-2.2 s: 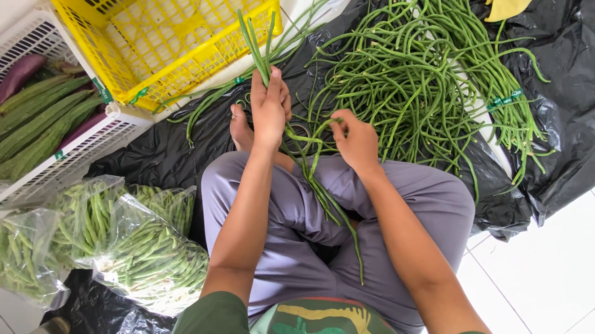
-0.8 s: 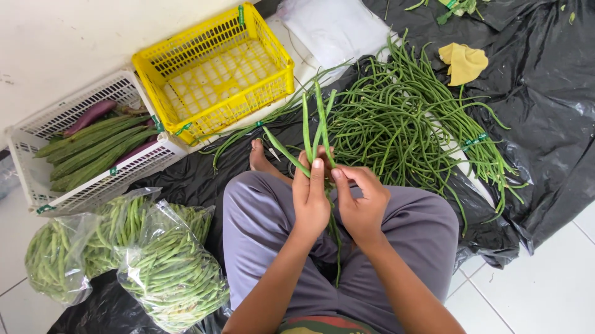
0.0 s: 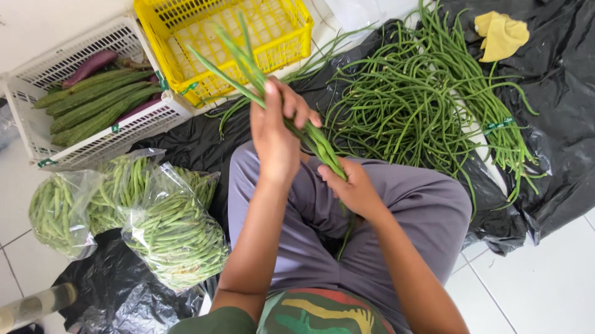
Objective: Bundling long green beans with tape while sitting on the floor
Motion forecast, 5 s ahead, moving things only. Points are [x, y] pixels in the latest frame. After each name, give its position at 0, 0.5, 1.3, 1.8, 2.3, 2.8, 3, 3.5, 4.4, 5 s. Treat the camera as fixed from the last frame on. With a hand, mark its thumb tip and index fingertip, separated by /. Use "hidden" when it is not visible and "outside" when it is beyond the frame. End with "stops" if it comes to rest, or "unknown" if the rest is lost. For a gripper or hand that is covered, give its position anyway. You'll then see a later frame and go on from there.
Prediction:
bunch of long green beans: [311, 139] [292, 143] [314, 184] [320, 186] [338, 160] [366, 147] [365, 145] [364, 144] [358, 152] [361, 147]
roll of green tape: hidden [311, 138] [311, 138] [311, 138] [311, 138] [316, 141] [317, 141] [324, 119] [346, 132] [348, 129]
left hand: [269, 85]/[286, 94] [204, 83]/[223, 100] [287, 126]/[293, 137] [290, 130]/[297, 141] [313, 82]/[319, 91] [314, 137]/[313, 122] [327, 150]/[322, 126] [338, 124]/[311, 108] [349, 144]/[349, 111] [350, 141]/[350, 109]
right hand: [322, 168]/[325, 178] [348, 175]/[358, 190] [349, 213]/[361, 194] [298, 171]/[307, 166] [322, 141]/[329, 151] [360, 115]/[362, 127] [356, 115]/[356, 130] [354, 113]/[354, 131] [353, 122]/[347, 123] [352, 116]/[350, 117]

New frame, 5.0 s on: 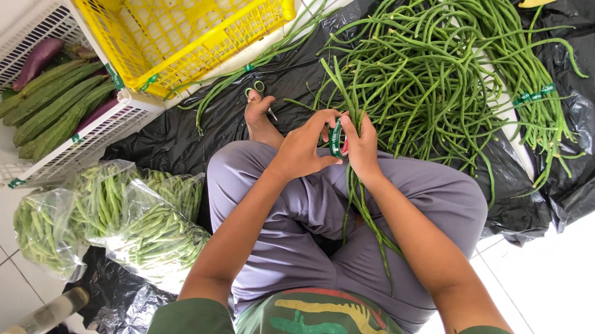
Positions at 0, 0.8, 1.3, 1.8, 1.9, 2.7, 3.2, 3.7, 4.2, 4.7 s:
bunch of long green beans: [356, 156] [357, 154] [356, 154] [356, 154] [356, 154] [356, 155] [370, 156] [372, 156] [368, 159] [364, 165]
roll of green tape: [338, 138] [341, 134] [336, 136] [337, 133] [339, 131] [341, 133] [339, 130] [332, 126] [328, 130] [330, 133]
left hand: [340, 159]/[337, 123] [343, 157]/[338, 122] [341, 160]/[342, 122] [339, 153]/[332, 138] [342, 153]/[336, 131] [347, 158]/[345, 104] [343, 154]/[345, 106] [333, 148]/[338, 101] [325, 151]/[334, 107] [336, 159]/[334, 113]
right hand: [344, 117]/[342, 116] [348, 116]/[346, 113] [345, 118]/[342, 113] [344, 117]/[345, 112] [346, 118]/[346, 114] [358, 116]/[349, 115] [358, 112]/[363, 114] [349, 122]/[351, 115] [348, 125]/[346, 123] [354, 119]/[348, 127]

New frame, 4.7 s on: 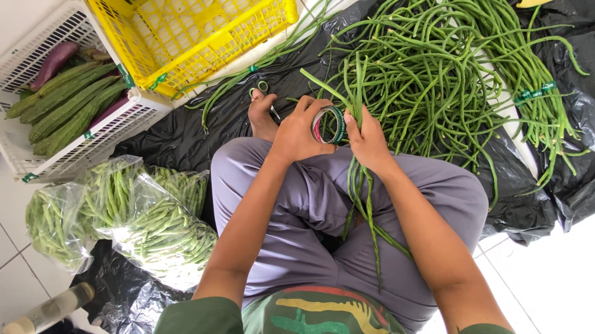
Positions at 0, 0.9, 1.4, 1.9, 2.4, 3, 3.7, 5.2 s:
bunch of long green beans: [361, 156] [361, 157] [361, 157] [349, 161] [339, 159] [333, 160] [334, 160] [371, 158]
roll of green tape: [328, 125] [333, 126] [323, 102] [290, 83] [289, 81] [298, 86] [299, 85] [292, 96]
left hand: [334, 150]/[332, 105] [340, 133]/[343, 117] [324, 112]/[321, 103] [307, 97]/[294, 83] [302, 94]/[293, 80] [313, 100]/[303, 87] [315, 104]/[304, 88] [290, 89]/[289, 88]
right hand: [351, 111]/[345, 119] [348, 119]/[343, 126] [349, 117]/[343, 110] [336, 126]/[319, 129] [329, 130]/[311, 130] [324, 128]/[310, 136] [316, 127]/[315, 148] [359, 116]/[357, 130]

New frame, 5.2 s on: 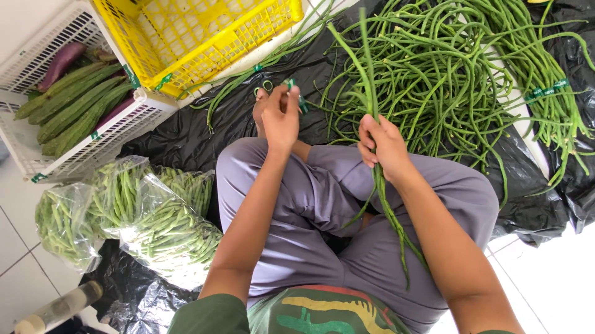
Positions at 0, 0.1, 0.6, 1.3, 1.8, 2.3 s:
roll of green tape: [297, 96] [306, 105] [343, 137] [338, 136] [339, 143] [334, 136]
left hand: [294, 89]/[293, 88] [297, 85]/[299, 88] [352, 129]/[356, 119] [348, 138]/[350, 108] [347, 124]/[352, 120] [346, 119]/[347, 116]
right hand: [365, 117]/[363, 131] [368, 117]/[367, 131] [352, 128]/[354, 123] [353, 128]/[357, 126] [356, 121]/[362, 122] [366, 112]/[357, 117]

